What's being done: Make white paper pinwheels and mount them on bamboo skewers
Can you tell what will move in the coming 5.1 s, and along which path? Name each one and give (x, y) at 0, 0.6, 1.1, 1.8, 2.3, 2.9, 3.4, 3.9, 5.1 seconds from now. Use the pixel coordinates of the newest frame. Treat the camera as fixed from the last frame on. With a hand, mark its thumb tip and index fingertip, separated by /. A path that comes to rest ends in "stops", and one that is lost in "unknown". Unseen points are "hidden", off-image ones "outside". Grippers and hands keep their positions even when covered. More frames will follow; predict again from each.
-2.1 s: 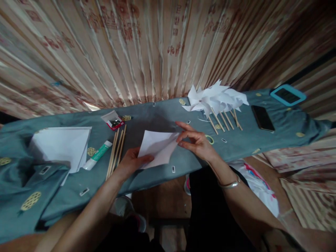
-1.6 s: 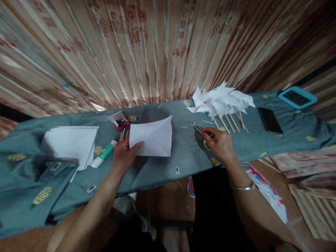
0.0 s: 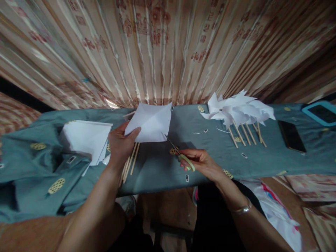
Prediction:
creased white paper square: (150, 122) (155, 122) (157, 123) (157, 125) (157, 125) (161, 128) (164, 129) (164, 130) (167, 132)
scissors with light green handles: (178, 153) (186, 157) (186, 158) (183, 156) (183, 157) (184, 157) stops
left hand: (141, 128)/(138, 124) (151, 130)/(145, 127) (152, 131)/(148, 127) (151, 132)/(147, 128) (151, 133)/(148, 129) (154, 135)/(151, 132) (157, 138)/(154, 133) (157, 138)/(153, 134) (160, 141)/(157, 136)
right hand: (180, 162)/(176, 154) (186, 168)/(178, 157) (186, 168)/(178, 159) (183, 170)/(177, 159) (184, 170)/(177, 160) (184, 169)/(178, 160) (183, 169)/(179, 163) (183, 168)/(180, 162) (182, 167)/(176, 161)

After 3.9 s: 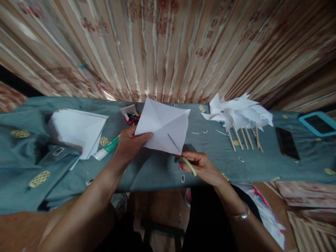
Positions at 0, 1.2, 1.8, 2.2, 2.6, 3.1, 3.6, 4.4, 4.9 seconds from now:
creased white paper square: (163, 127) (166, 130) (167, 130) (158, 131) (173, 158) (177, 130) (151, 117) stops
scissors with light green handles: (182, 157) (184, 158) (185, 159) (215, 142) (194, 145) (200, 134) (181, 151) (177, 161) (178, 161)
left hand: (155, 135)/(152, 130) (158, 138)/(154, 133) (158, 138)/(154, 134) (150, 136)/(147, 131) (165, 152)/(166, 144) (182, 153)/(178, 138) (158, 130)/(155, 121) (159, 133)/(153, 123) (159, 132)/(154, 120)
right hand: (180, 168)/(177, 162) (180, 167)/(173, 161) (178, 169)/(175, 165) (204, 153)/(203, 143) (189, 153)/(189, 140) (188, 139)/(194, 131) (173, 158)/(172, 152) (170, 173)/(171, 166) (171, 172)/(170, 166)

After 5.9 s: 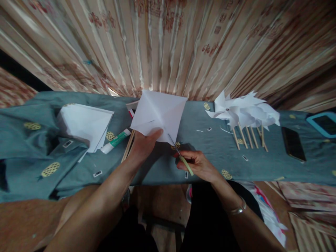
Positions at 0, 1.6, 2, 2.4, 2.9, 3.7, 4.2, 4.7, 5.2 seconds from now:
creased white paper square: (159, 115) (167, 122) (166, 122) (169, 123) (171, 125) (171, 125) (169, 124) (169, 126) (184, 150)
scissors with light green handles: (180, 155) (181, 154) (180, 154) (181, 153) (181, 152) (181, 152) (180, 154) (206, 136) (206, 131)
left hand: (163, 129)/(158, 124) (168, 135)/(161, 124) (167, 135)/(159, 124) (170, 137)/(163, 128) (171, 139)/(166, 131) (171, 139)/(167, 132) (169, 137)/(163, 130) (168, 138)/(163, 129) (178, 159)/(175, 150)
right hand: (174, 169)/(173, 159) (174, 165)/(180, 166) (174, 164)/(178, 166) (174, 163)/(177, 164) (173, 162)/(177, 163) (173, 163)/(176, 163) (172, 165)/(174, 162) (200, 140)/(197, 138) (199, 138)/(196, 133)

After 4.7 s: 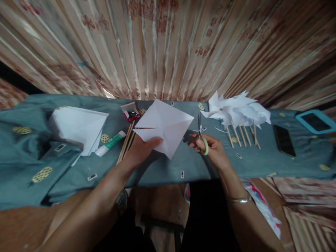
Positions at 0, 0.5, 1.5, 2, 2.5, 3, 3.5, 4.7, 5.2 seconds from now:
creased white paper square: (164, 127) (180, 150) (177, 121) (162, 122) (152, 112) (156, 115) (155, 115) (154, 118) (158, 119)
scissors with light green handles: (201, 135) (200, 131) (201, 127) (189, 132) (182, 155) (181, 155) stops
left hand: (163, 139)/(158, 129) (174, 159)/(171, 150) (170, 134)/(170, 131) (155, 124)/(155, 123) (145, 118)/(149, 117) (149, 120)/(152, 119) (148, 121)/(150, 117) (148, 122)/(148, 117) (149, 124)/(153, 122)
right hand: (194, 140)/(192, 137) (193, 138)/(191, 133) (189, 126)/(191, 128) (180, 132)/(179, 136) (179, 164)/(172, 160) (178, 164)/(171, 161) (178, 164)/(172, 160) (175, 167)/(172, 161) (175, 164)/(171, 160)

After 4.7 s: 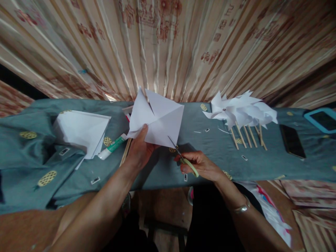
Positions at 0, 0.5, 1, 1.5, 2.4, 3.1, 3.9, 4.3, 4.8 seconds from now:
creased white paper square: (156, 120) (160, 122) (159, 121) (164, 124) (167, 126) (168, 128) (167, 127) (167, 127) (157, 120)
left hand: (150, 125)/(150, 120) (151, 126)/(155, 125) (152, 126)/(154, 123) (155, 130)/(158, 127) (158, 131)/(162, 128) (159, 132)/(163, 129) (160, 131)/(162, 129) (160, 131)/(163, 129) (149, 124)/(153, 121)

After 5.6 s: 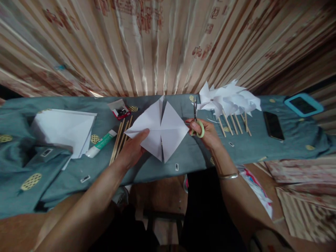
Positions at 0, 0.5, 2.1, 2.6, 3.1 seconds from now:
creased white paper square: (160, 130) (164, 139) (130, 111) (134, 112) (136, 113)
scissors with light green handles: (196, 120) (190, 127) (164, 149) stops
left hand: (150, 131)/(149, 126) (152, 129)/(153, 128) (132, 118)/(132, 119) (136, 123)/(130, 122) (141, 125)/(135, 124)
right hand: (188, 124)/(185, 124) (181, 138)/(182, 133) (158, 159)/(158, 158) (157, 158)/(157, 158) (158, 155)/(157, 158)

